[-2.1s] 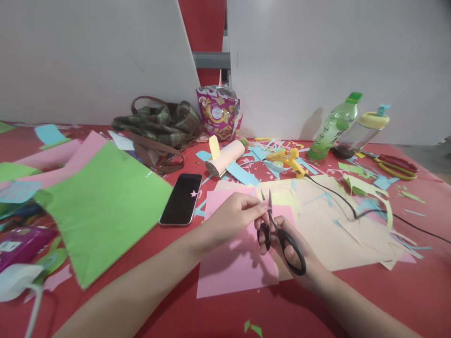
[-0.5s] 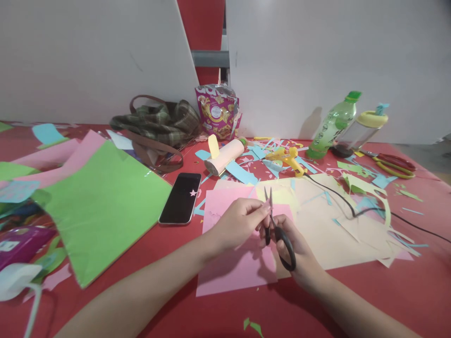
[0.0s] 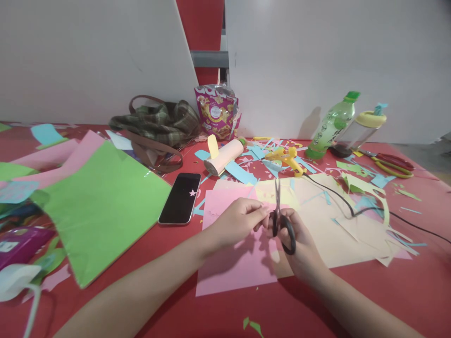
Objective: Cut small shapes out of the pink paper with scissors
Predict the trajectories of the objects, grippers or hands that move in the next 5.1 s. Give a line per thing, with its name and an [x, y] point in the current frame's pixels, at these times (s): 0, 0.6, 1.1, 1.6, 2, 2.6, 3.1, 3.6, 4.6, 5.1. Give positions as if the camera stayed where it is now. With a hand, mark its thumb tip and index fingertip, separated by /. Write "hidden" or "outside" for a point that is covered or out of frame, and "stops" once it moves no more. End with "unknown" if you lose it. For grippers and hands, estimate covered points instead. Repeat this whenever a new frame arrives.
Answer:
black-handled scissors: [279, 215] [289, 215] [286, 218] [290, 214] [290, 214] [270, 224] [269, 227] [268, 227] [267, 229] [267, 232]
small pink paper cutout: [271, 208] [272, 231] [269, 232] [271, 226] [273, 225] [256, 193] [259, 204] [258, 204] [256, 206] [254, 207]
left hand: [269, 209]/[264, 230] [275, 236]/[260, 252] [267, 233]/[260, 248] [267, 227]/[258, 239] [275, 226]/[262, 243] [257, 194]/[249, 214] [258, 206]/[249, 221] [259, 206]/[248, 222] [256, 209]/[245, 225] [256, 209]/[244, 227]
right hand: [281, 227]/[283, 223] [272, 231]/[284, 222] [271, 234]/[281, 223] [273, 226]/[288, 219] [274, 228]/[286, 218] [278, 243]/[271, 231] [280, 248]/[269, 236] [281, 250]/[270, 237] [278, 245]/[272, 243] [277, 250]/[274, 244]

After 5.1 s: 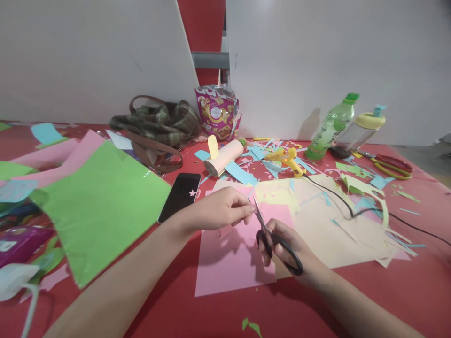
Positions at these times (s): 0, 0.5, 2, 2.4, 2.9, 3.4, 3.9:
small pink paper cutout: [254, 207] [254, 207] [258, 211] [262, 209] [267, 207] stops
left hand: [256, 210]/[243, 227] [256, 210]/[242, 228] [261, 212]/[245, 230] [265, 210]/[257, 229] [270, 207]/[261, 229] stops
right hand: [277, 250]/[274, 245] [279, 250]/[273, 246] [280, 245]/[275, 246] [283, 241]/[273, 242] [282, 237]/[273, 239] [277, 239]/[272, 239] [272, 237]/[273, 237]

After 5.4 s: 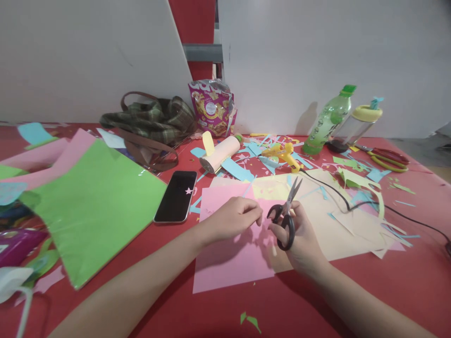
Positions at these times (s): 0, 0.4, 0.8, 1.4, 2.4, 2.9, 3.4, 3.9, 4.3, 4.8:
black-handled scissors: [285, 212] [285, 213] [287, 212] [287, 211] [286, 212] [265, 226] stops
small pink paper cutout: [262, 213] [268, 222] [269, 222] [268, 223] [268, 221] [252, 192] [256, 202] stops
left hand: [260, 212]/[256, 228] [268, 222]/[259, 235] [267, 223]/[256, 236] [268, 224]/[257, 237] [266, 220]/[258, 234] [254, 198]/[247, 211] [255, 202]/[250, 216] stops
right hand: [269, 223]/[284, 216] [269, 223]/[286, 217] [271, 222]/[286, 215] [271, 222]/[285, 216] [270, 221]/[286, 216] [264, 253]/[270, 229] [268, 244]/[267, 229] [268, 243]/[268, 230] [271, 243]/[268, 229] [277, 243]/[268, 230]

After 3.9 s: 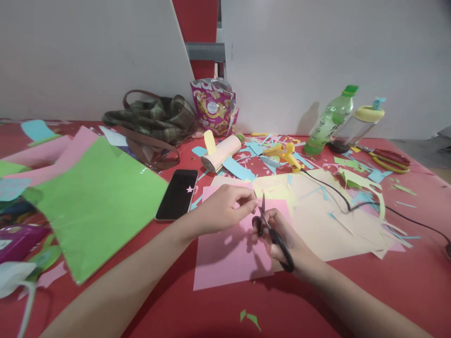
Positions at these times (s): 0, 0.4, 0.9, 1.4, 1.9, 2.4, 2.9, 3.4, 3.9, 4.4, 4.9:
left hand: [256, 201]/[251, 215] [257, 202]/[252, 215] [258, 201]/[253, 215] [261, 202]/[251, 215] [259, 202]/[252, 216] [255, 203]/[247, 217] [253, 204]/[242, 217] [253, 203]/[244, 216] [259, 203]/[252, 217] [261, 202]/[257, 219] [264, 206]/[259, 224]
right hand: [269, 242]/[269, 229] [272, 241]/[269, 228] [278, 242]/[269, 228] [279, 243]/[270, 230] [275, 240]/[269, 231] [272, 241]/[270, 232] [270, 239]/[270, 236] [271, 238]/[272, 234] [272, 237]/[271, 233] stops

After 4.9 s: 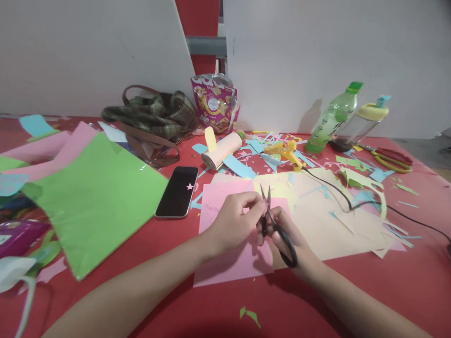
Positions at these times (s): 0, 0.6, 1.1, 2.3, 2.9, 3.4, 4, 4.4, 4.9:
black-handled scissors: [270, 219] [271, 222] [273, 225] [271, 224] [293, 206] [289, 207] [276, 216] [274, 219] [273, 218]
small pink paper cutout: [267, 203] [268, 207] [269, 209] [269, 210] [271, 213] [269, 215] [260, 226] [258, 229] [258, 230]
left hand: [265, 204]/[260, 222] [266, 206]/[262, 224] [266, 211]/[265, 227] [265, 209]/[261, 226] [267, 213]/[261, 226] [265, 215]/[263, 227] [254, 226]/[259, 232] [257, 229]/[256, 238] [257, 231]/[255, 239]
right hand: [273, 232]/[271, 228] [273, 233]/[268, 228] [276, 236]/[267, 227] [266, 232]/[270, 229] [275, 213]/[290, 208] [272, 216]/[288, 208] [264, 226]/[276, 214] [262, 230]/[273, 217] [264, 231]/[272, 219]

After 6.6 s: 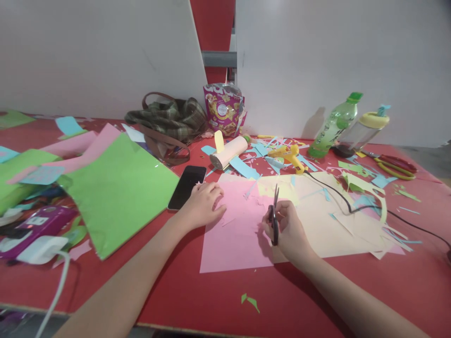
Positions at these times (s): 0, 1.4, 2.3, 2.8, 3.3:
left hand: [224, 205]/[222, 199] [236, 215]/[245, 207] [252, 230]/[257, 224] [251, 222]/[249, 206] [253, 230]/[246, 234]
right hand: [264, 226]/[275, 215] [262, 226]/[273, 215] [263, 228]/[277, 217] [267, 221]/[281, 213] [269, 218]/[283, 212]

